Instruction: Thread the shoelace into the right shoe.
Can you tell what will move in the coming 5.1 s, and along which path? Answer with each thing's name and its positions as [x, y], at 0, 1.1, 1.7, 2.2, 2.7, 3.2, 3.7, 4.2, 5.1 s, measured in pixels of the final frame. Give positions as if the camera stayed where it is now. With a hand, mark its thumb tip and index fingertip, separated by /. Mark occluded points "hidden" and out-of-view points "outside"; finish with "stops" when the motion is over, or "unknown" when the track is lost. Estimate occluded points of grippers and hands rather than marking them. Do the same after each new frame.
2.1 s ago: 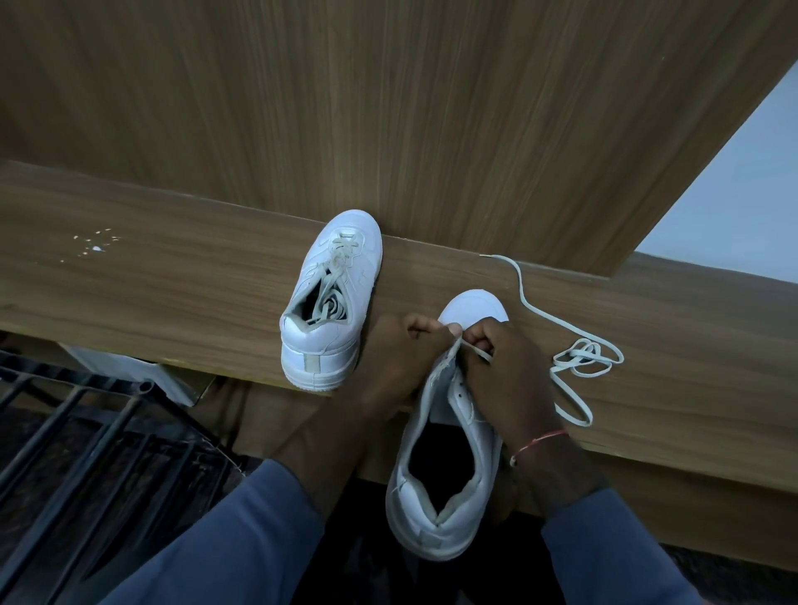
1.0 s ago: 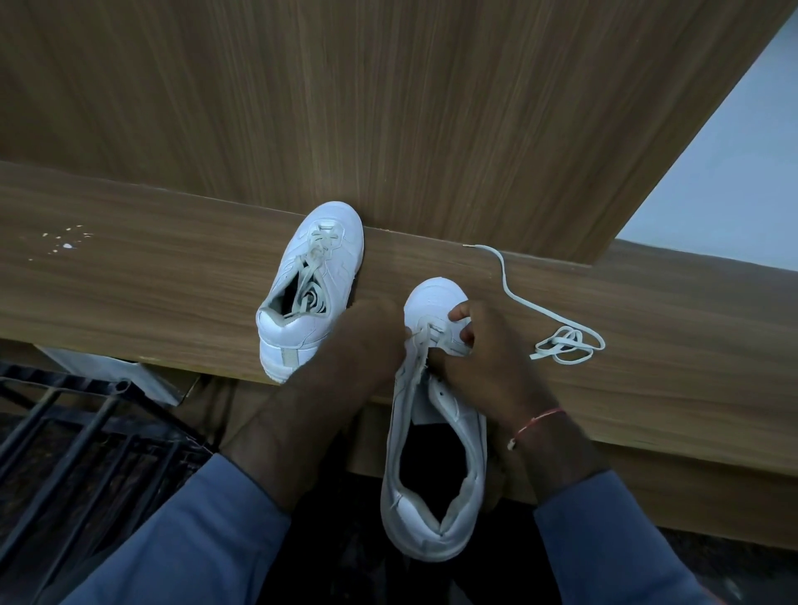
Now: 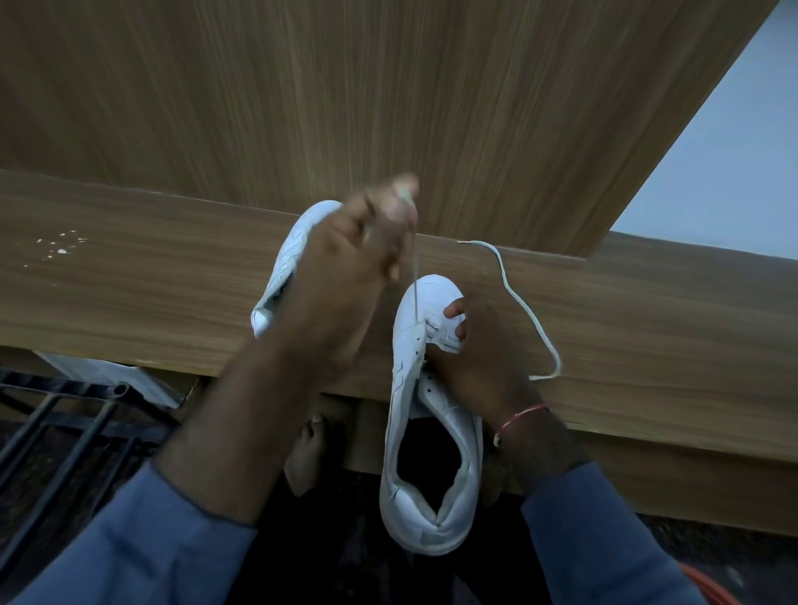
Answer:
white shoelace: [480, 343] [478, 320] [471, 327] [524, 332] [501, 313] [532, 297] [523, 316] [516, 310] [530, 333]
left hand: [398, 193]/[415, 219] [440, 327]/[412, 348] [444, 329]/[433, 313] [446, 343]/[452, 343] [451, 336]/[460, 313] [454, 331]/[456, 333] [495, 331]/[486, 302] [511, 331]/[494, 308] [490, 330]/[489, 345]
right hand: [424, 350]/[445, 314] [480, 306]/[489, 314] [452, 337]/[445, 320] [573, 331]/[566, 335] [459, 330]/[466, 323] [580, 270]/[588, 255] [564, 286]/[540, 270] [589, 268]/[527, 257] [501, 287]/[460, 287]

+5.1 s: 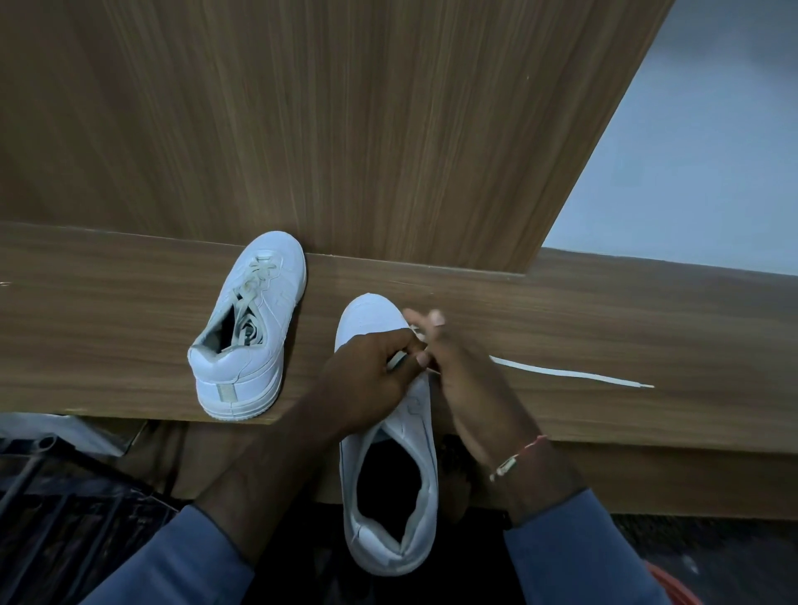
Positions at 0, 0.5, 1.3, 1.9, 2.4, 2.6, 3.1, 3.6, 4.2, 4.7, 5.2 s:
white sneaker: [387, 433] [385, 432] [386, 433] [383, 432] [385, 433] [382, 429] [381, 428] [388, 427] [404, 392] hidden hidden
white shoelace: [461, 351] [437, 323] [427, 325] [396, 352] [395, 355] [380, 355] [418, 351] [402, 353] [391, 304] [498, 263] outside
left hand: [426, 350]/[426, 364] [375, 316]/[387, 333] [385, 326]/[384, 343] [323, 306]/[331, 335] [361, 342]/[348, 362] [348, 314]/[351, 326] [346, 327]/[332, 358] [384, 353]/[342, 339] [389, 278]/[371, 307] outside unknown
right hand: [429, 309]/[394, 311] [606, 317]/[598, 306] [538, 288]/[517, 283] [388, 355]/[391, 340] [378, 368]/[392, 349] [377, 369]/[392, 351] [444, 311]/[432, 319] [418, 330]/[416, 338] [407, 301]/[405, 303] outside unknown

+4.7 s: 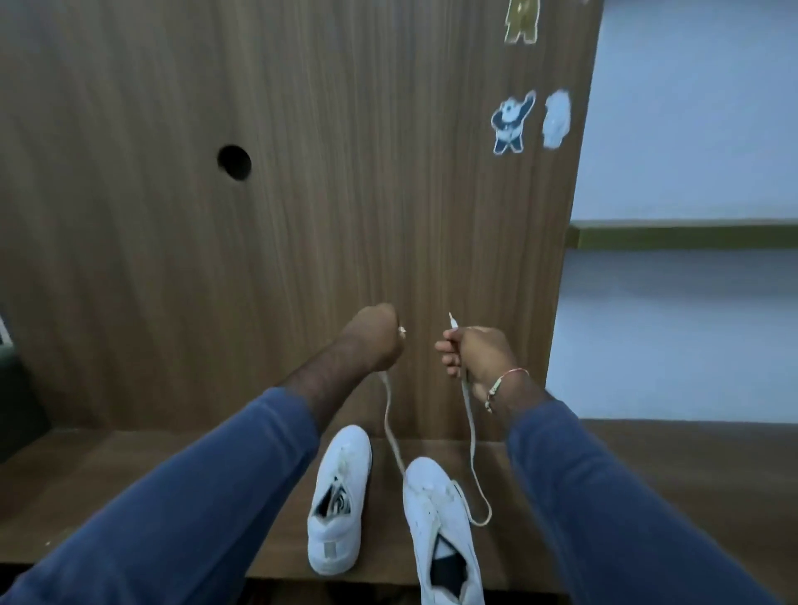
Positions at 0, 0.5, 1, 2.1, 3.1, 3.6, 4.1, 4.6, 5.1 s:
white sneaker: [440, 534] [440, 534] [440, 534] hidden hidden hidden hidden [393, 316] [379, 348]
white shoelace: [471, 455] [425, 363] [411, 331] [414, 299] [423, 224] [425, 228] [423, 242] [424, 200] [418, 202]
left hand: [396, 333]/[395, 336] [423, 239]/[435, 272] [395, 173]/[403, 189] [393, 116]/[397, 129] [423, 2]/[426, 19] [422, 11]/[426, 21] [424, 3]/[422, 25] [399, 0]/[396, 42] [435, 118]/[424, 137]
right hand: [454, 336]/[445, 336] [427, 240]/[424, 239] [415, 187]/[411, 198] [413, 129]/[418, 135] [431, 26]/[430, 33] [427, 35]/[434, 52] [415, 50]/[416, 67] outside outside

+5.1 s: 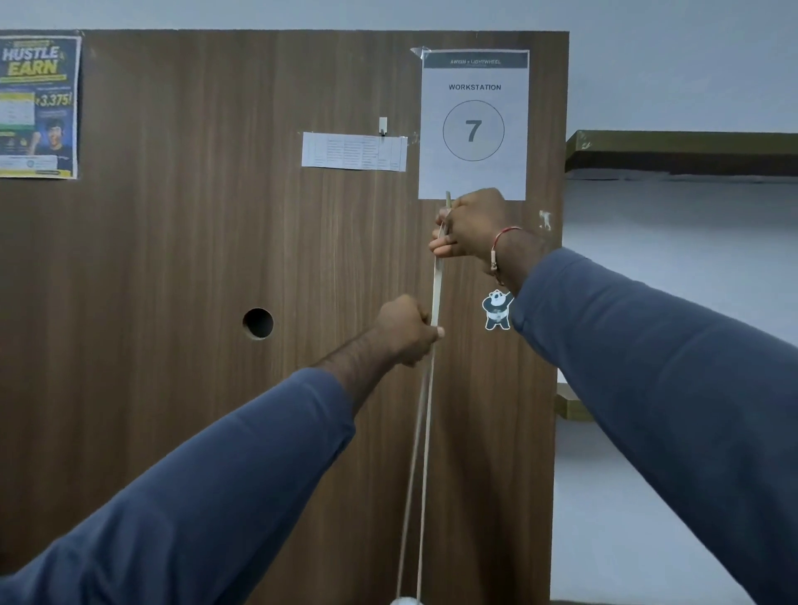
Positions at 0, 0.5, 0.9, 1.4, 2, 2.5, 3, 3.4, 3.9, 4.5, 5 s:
white sneaker: [407, 601] outside outside outside outside outside outside outside outside outside outside
white shoelace: [426, 393] [428, 497] outside outside outside outside outside outside outside stops
left hand: [442, 327]/[431, 338] [429, 382]/[425, 383] outside outside outside [348, 601]/outside outside outside outside outside outside
right hand: [459, 215]/[454, 223] [448, 317]/[446, 333] outside outside outside outside outside outside outside outside outside

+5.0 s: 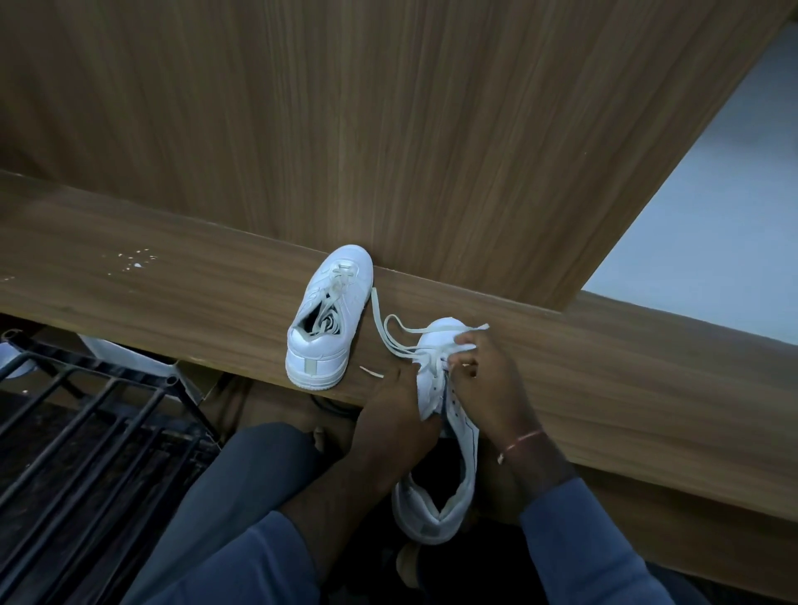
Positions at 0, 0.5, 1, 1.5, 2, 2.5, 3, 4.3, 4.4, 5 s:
white sneaker: [439, 428] [439, 427] [444, 426] [448, 427] [446, 424] [447, 424] [447, 426] [459, 414] stops
white shoelace: [410, 343] [417, 344] [417, 346] [424, 354] [438, 361] [462, 362] [435, 366] [467, 368] [463, 368] [441, 335]
left hand: [436, 410]/[425, 368] [438, 391]/[441, 386] [433, 384]/[428, 378] [435, 385]/[427, 379] [438, 386]/[431, 383] [436, 385]/[430, 379] [433, 388]/[431, 381] [432, 367]/[433, 354] [434, 366]/[434, 351] [461, 366]/[453, 347]
right hand: [458, 361]/[448, 342] [435, 381]/[429, 380] [475, 364]/[477, 369] [485, 411]/[473, 408] [490, 356]/[485, 365] [519, 348]/[505, 351] [469, 399]/[469, 410] [516, 349]/[498, 342] [508, 360]/[490, 355] [441, 330]/[450, 312]

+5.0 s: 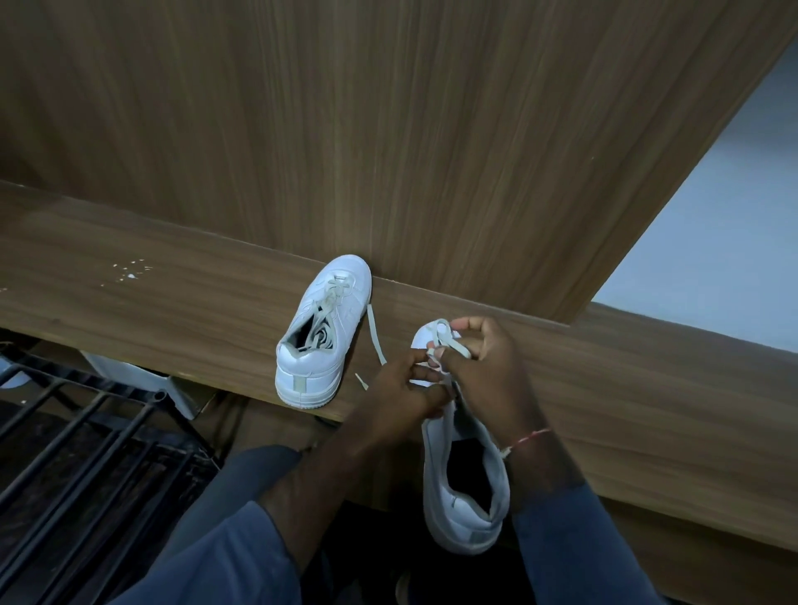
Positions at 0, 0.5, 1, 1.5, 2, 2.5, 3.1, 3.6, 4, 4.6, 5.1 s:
white shoelace: [436, 352] [424, 349] [386, 349] [362, 356] [379, 366] [379, 362] [389, 369] [409, 375] [448, 382] [449, 372] [463, 377]
left hand: [457, 387]/[450, 365] [397, 345]/[406, 356] [452, 356]/[462, 348] [440, 359]/[439, 366] [463, 380]/[466, 391] [462, 378]/[466, 385] [475, 393]/[471, 394] [470, 392]/[470, 390] [463, 388]/[467, 386] [467, 392]/[441, 341] [450, 400]/[438, 347]
right hand: [436, 347]/[447, 328] [467, 320]/[449, 330] [447, 360]/[429, 380] [452, 427]/[459, 389] [480, 390]/[469, 390] [473, 382]/[468, 384] [479, 385]/[473, 397] [510, 354]/[497, 360] [471, 396]/[470, 410] [489, 389]/[477, 387] [538, 352]/[527, 350]

